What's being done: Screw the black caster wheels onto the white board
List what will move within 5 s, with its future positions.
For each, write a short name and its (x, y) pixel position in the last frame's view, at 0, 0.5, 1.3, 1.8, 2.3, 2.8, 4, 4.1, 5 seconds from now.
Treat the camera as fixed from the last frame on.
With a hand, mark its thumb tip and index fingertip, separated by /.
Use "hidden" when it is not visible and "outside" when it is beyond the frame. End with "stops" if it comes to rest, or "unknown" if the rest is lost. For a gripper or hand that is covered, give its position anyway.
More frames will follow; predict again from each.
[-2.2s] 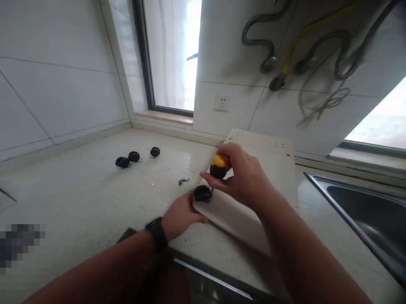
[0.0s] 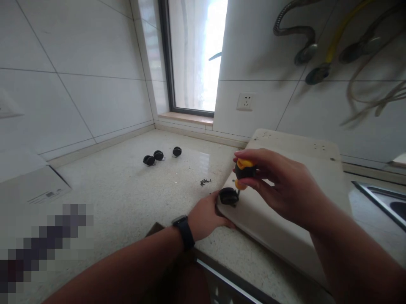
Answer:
yellow and black screwdriver: (242, 174) (242, 178) (246, 178) (247, 177) (254, 172) (248, 181) (258, 176) (260, 178) (367, 203)
white board: (291, 198) (291, 198) (291, 198) (291, 198) (291, 198) (291, 198) (291, 198) (291, 198) (301, 201)
right hand: (242, 178)/(235, 159) (242, 190)/(230, 165) (247, 189)/(234, 150) (242, 185)/(235, 163) (242, 172)/(250, 156) (244, 184)/(229, 163) (253, 167)/(254, 166) (253, 169)/(253, 166) (393, 167)/(398, 170)

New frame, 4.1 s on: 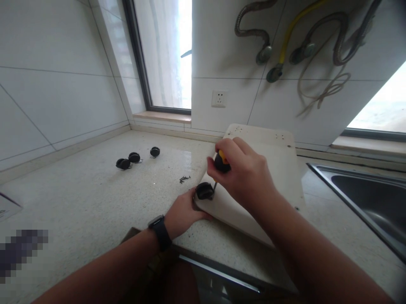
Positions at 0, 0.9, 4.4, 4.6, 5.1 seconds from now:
yellow and black screwdriver: (221, 166) (303, 177) (356, 208) (358, 208) (360, 230)
white board: (255, 183) (262, 183) (277, 188) (276, 188) (274, 191)
left hand: (213, 218)/(208, 194) (216, 220)/(211, 191) (191, 189)/(192, 192) (192, 190)/(193, 192) (216, 215)/(215, 213)
right hand: (214, 159)/(214, 157) (316, 146)/(321, 148) (365, 186)/(346, 182) (366, 186)/(348, 183) unknown

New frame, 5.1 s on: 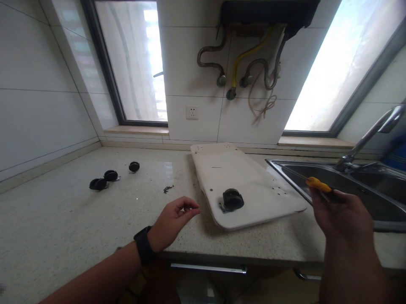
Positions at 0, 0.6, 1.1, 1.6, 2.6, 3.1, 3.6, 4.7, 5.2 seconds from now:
yellow and black screwdriver: (293, 200) (289, 234) (289, 238) (299, 246) (298, 221) (258, 167) (233, 167) (229, 163) (228, 163)
small dark screw: (198, 209) (216, 236) (215, 235) (215, 234) (216, 215) (218, 205) stops
left hand: (199, 210)/(198, 209) (215, 234)/(214, 234) (215, 235)/(216, 234) (213, 236)/(216, 236) (209, 241)/(208, 219) (204, 242)/(212, 214) (204, 243)/(212, 213) (204, 245)/(211, 214) (202, 245)/(207, 211)

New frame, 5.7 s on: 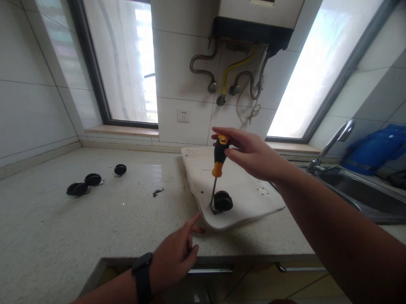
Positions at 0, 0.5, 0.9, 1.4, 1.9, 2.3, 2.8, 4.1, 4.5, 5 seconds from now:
right hand: (223, 152)/(210, 130) (223, 150)/(209, 132) (221, 149)/(211, 134) (213, 152)/(214, 139) (212, 154)/(222, 139) (220, 154)/(206, 127) (217, 153)/(206, 130) (213, 152)/(209, 138) (208, 156)/(208, 143) (207, 156)/(208, 141)

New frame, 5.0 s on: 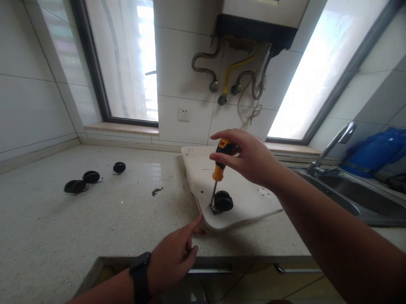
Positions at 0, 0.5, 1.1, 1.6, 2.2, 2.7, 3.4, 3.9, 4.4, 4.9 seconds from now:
right hand: (209, 155)/(209, 140) (210, 154)/(210, 139) (214, 150)/(213, 136) (212, 154)/(220, 142) (206, 156)/(215, 140) (207, 158)/(214, 146) (204, 155)/(212, 145) (207, 154)/(201, 138) (216, 154)/(204, 134) (219, 146)/(207, 131)

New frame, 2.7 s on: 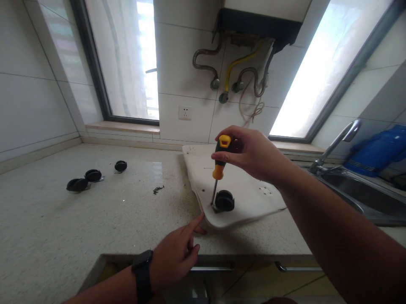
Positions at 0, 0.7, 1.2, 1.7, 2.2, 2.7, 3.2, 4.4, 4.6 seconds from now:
left hand: (194, 249)/(203, 215) (194, 249)/(204, 215) (194, 250)/(204, 216) (195, 249)/(204, 215) (194, 251)/(203, 214) (194, 251)/(204, 214) (198, 240)/(205, 208) (192, 252)/(208, 213) (193, 251)/(208, 212)
right hand: (210, 156)/(216, 144) (206, 153)/(214, 143) (210, 152)/(203, 136) (218, 152)/(206, 133) (221, 145)/(209, 129) (214, 143)/(209, 137) (212, 153)/(209, 137) (218, 147)/(212, 136) (218, 151)/(210, 140)

